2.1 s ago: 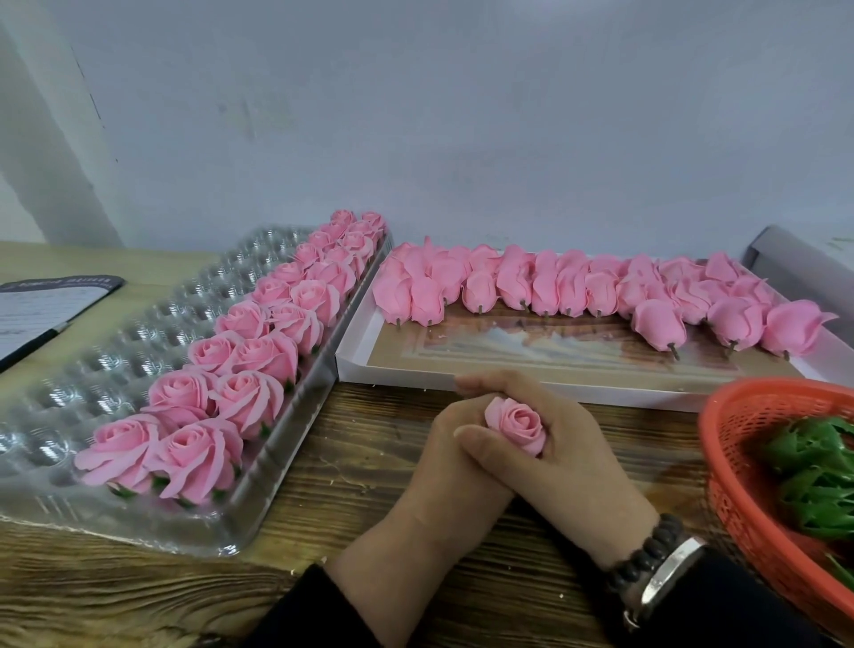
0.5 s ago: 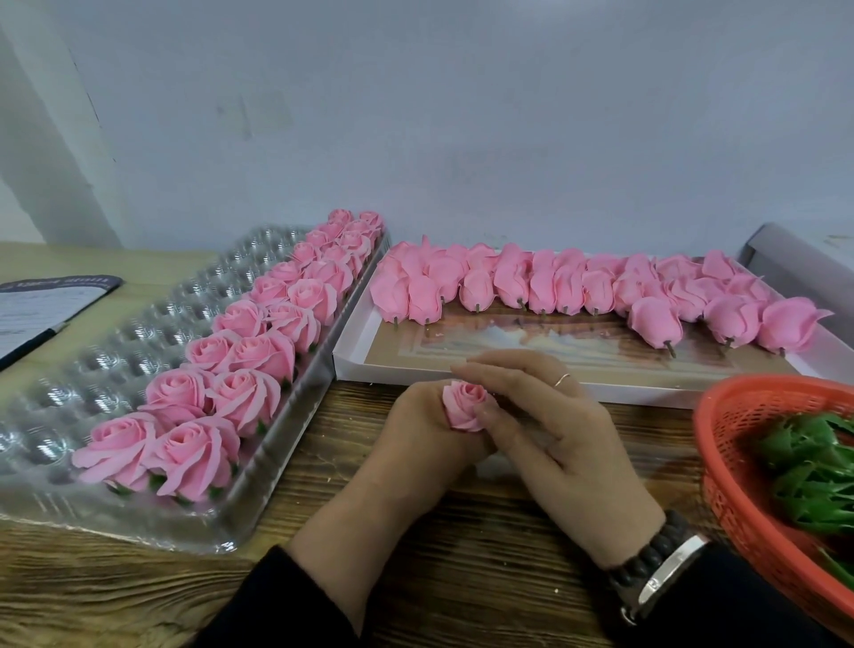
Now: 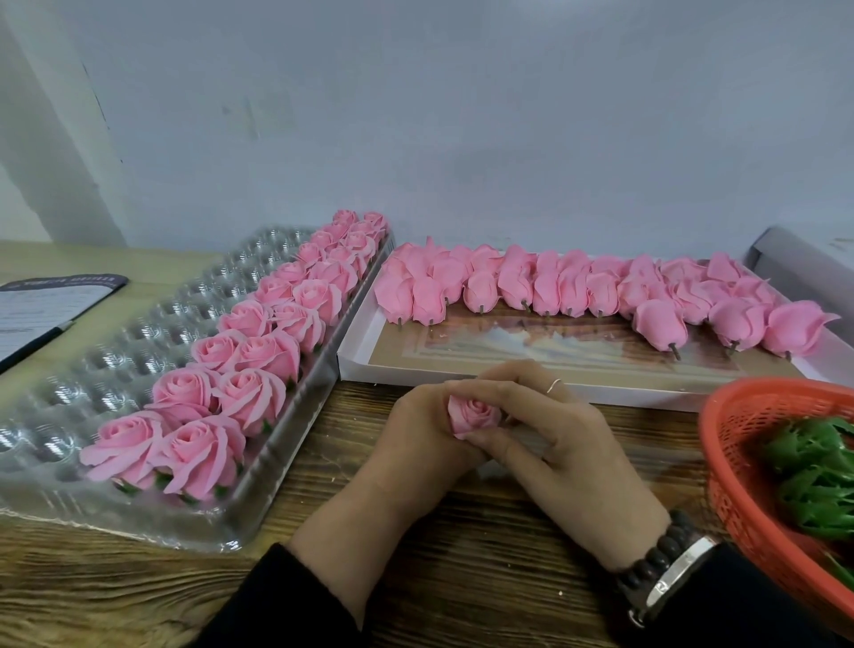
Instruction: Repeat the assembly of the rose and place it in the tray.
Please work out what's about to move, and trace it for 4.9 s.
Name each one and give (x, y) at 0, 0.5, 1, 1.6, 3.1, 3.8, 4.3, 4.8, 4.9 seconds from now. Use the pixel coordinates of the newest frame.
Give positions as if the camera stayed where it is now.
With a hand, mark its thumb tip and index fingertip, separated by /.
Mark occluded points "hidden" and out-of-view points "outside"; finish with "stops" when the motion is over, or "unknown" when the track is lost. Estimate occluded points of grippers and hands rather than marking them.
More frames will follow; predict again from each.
pink artificial rose: (471, 414) (481, 423) (500, 405) (505, 399) hidden hidden (70, 438) stops
left hand: (501, 438)/(512, 420) (503, 453)/(506, 403) (514, 432)/(503, 359) (514, 412)/(505, 375) unknown
right hand: (465, 428)/(438, 383) (468, 437)/(452, 415) (496, 416)/(486, 381) (486, 405)/(489, 395) (500, 391)/(493, 383) (497, 404)/(490, 391) (496, 404)/(489, 389) (509, 397)/(497, 386) (518, 391)/(508, 380)

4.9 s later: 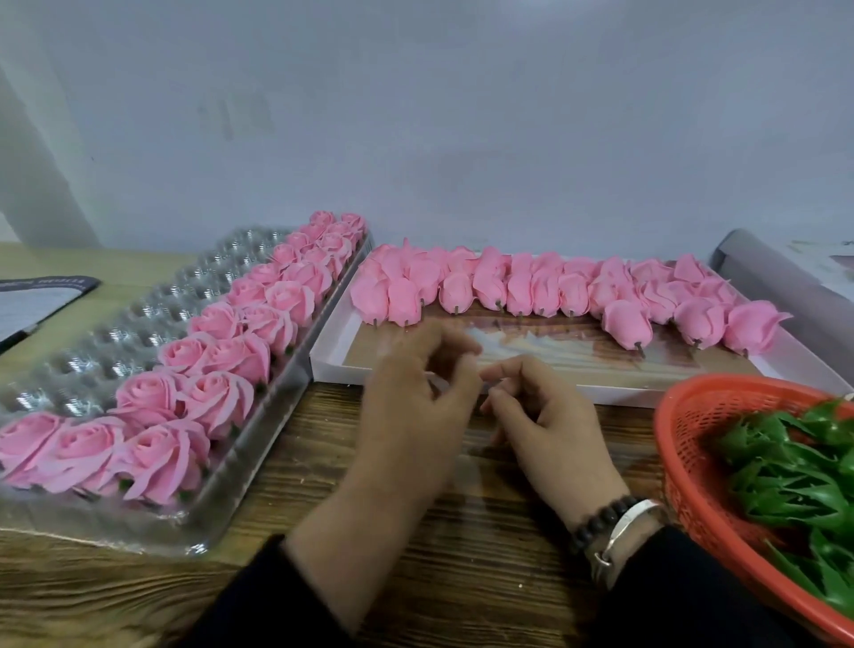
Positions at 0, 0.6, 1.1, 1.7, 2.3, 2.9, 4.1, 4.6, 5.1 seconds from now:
pink artificial rose: (626, 325) (624, 316) (623, 311) (471, 338) (461, 391) (438, 391) (408, 390) (396, 396) (441, 406)
left hand: (476, 363)/(492, 362) (487, 408)/(496, 416) (490, 406)/(502, 413) (475, 361)/(488, 364) (510, 441)/(496, 423) (483, 419)/(482, 378) (470, 371)/(476, 379) (443, 368)/(461, 379) (470, 420)/(450, 308)
right hand: (487, 390)/(475, 379) (568, 300)/(589, 275) (593, 335)/(609, 334) (491, 370)/(454, 365) (506, 365)/(446, 371) (474, 367)/(461, 393) (405, 429)/(410, 425) (413, 419)/(406, 416) (433, 429)/(411, 372)

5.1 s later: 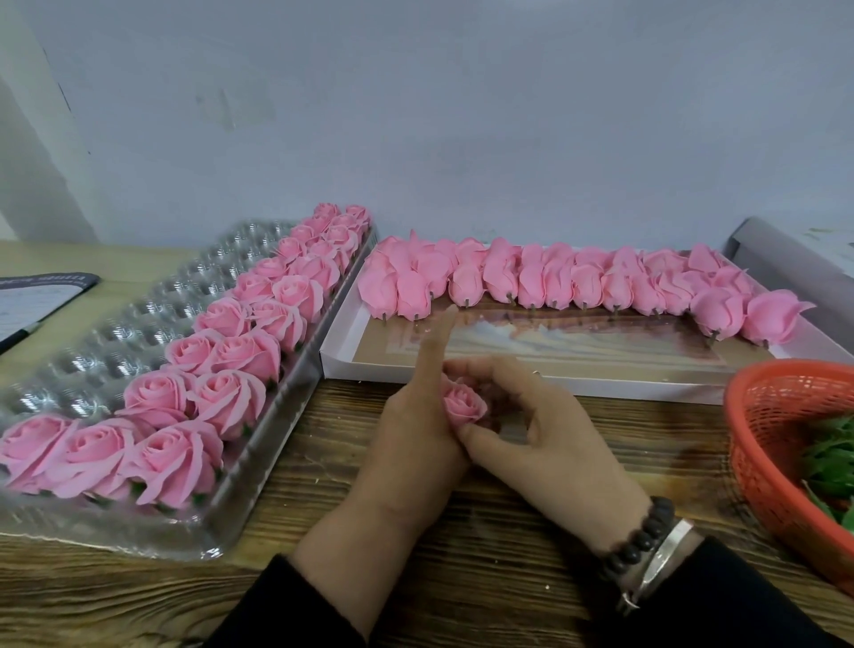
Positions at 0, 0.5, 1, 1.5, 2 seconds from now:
pink artificial rose: (462, 404) (483, 418) (414, 374) (431, 388) (426, 379)
left hand: (487, 417)/(467, 302) (515, 450)/(499, 376) (478, 367)/(481, 362) (482, 356)/(502, 373) (488, 381)/(491, 391)
right hand: (452, 427)/(430, 369) (465, 435)/(463, 407) (478, 416)/(483, 370) (433, 421)/(429, 429) (454, 412)/(449, 408)

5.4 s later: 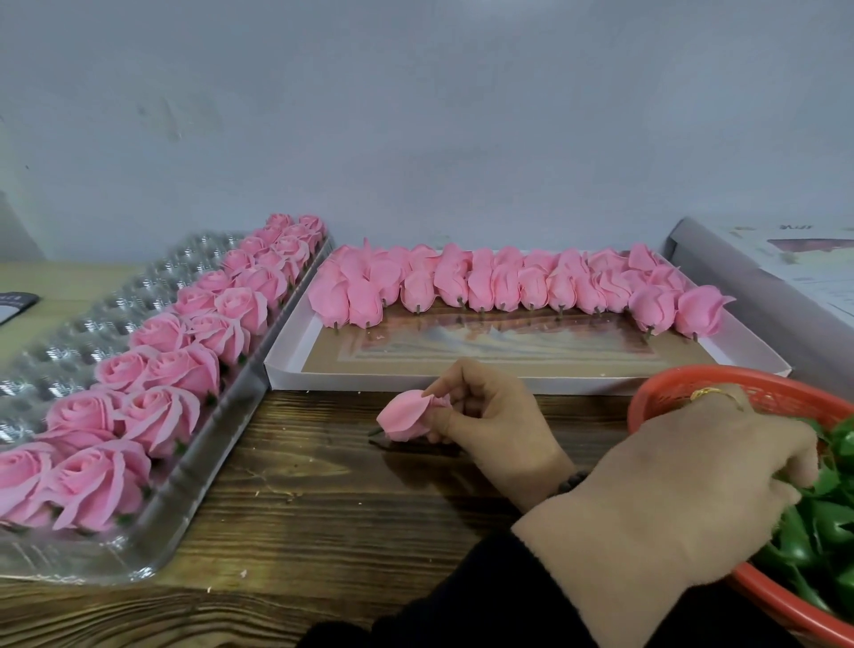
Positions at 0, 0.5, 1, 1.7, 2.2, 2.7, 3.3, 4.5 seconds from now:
pink artificial rose: (411, 415) (432, 403) (430, 377) (396, 393) (404, 391) (423, 383) (346, 381) (348, 386)
green plastic rose calyx: hidden (388, 342) (344, 400) (363, 397) (379, 397) (395, 390) hidden (393, 403)
right hand: (415, 412)/(420, 400) (424, 403)/(427, 387) (441, 379)/(443, 368) (404, 401)/(397, 399) (416, 402)/(406, 403) (426, 390)/(423, 370) (406, 387)/(392, 350) (372, 427)/(385, 408)

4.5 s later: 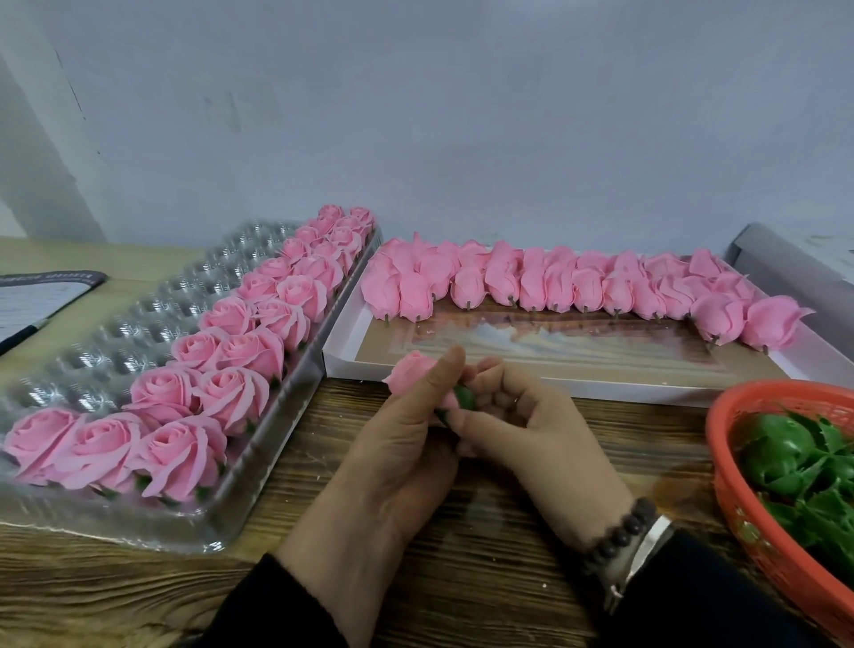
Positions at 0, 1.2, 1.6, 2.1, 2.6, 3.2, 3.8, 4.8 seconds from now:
pink artificial rose: (418, 378) (464, 411) (468, 410) (481, 414) (495, 417) (483, 424) (492, 413) (492, 417)
left hand: (462, 357)/(468, 384) (497, 430)/(486, 377) (509, 433)/(520, 438) (533, 418)/(554, 401) (527, 430)/(547, 434) (534, 415)/(544, 417) (532, 418)/(536, 421) (515, 462)/(512, 397)
right hand: (438, 421)/(453, 402) (448, 420)/(449, 415) (453, 400)/(440, 400) (464, 373)/(418, 374) (424, 431)/(425, 391) (487, 370)/(433, 368) (436, 427)/(427, 380) (444, 410)/(405, 401)

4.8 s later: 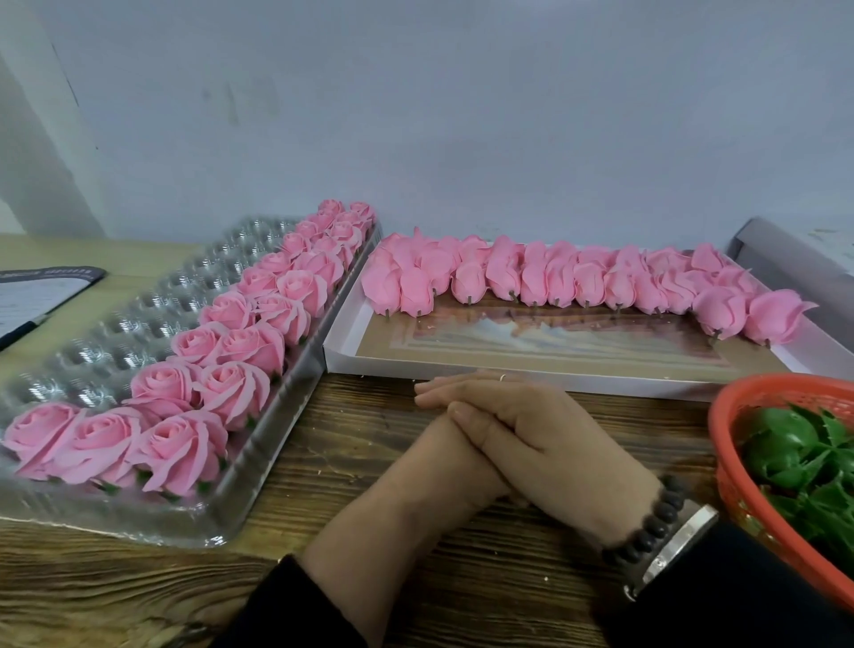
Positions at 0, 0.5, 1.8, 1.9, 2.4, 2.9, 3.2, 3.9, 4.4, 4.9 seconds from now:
pink artificial rose: (494, 411) (494, 413) (505, 416) (506, 416) (500, 408) (499, 422) (478, 397) (498, 408) (455, 379) (516, 403)
left hand: (517, 456)/(515, 392) (538, 400)/(547, 423) (503, 428)/(503, 374) (538, 446)/(558, 419) (530, 399)/(555, 412) (543, 470)/(552, 494) (530, 412)/(529, 405) (541, 430)/(550, 447) (518, 386)/(508, 387) (521, 401)/(542, 370)
right hand: (446, 404)/(407, 395) (494, 356)/(446, 340) (451, 414)/(403, 395) (442, 425)/(410, 368) (469, 372)/(429, 353) (442, 417)/(405, 406) (439, 456)/(432, 334) (441, 431)/(426, 363) (462, 405)/(453, 330) (460, 381)/(419, 372)

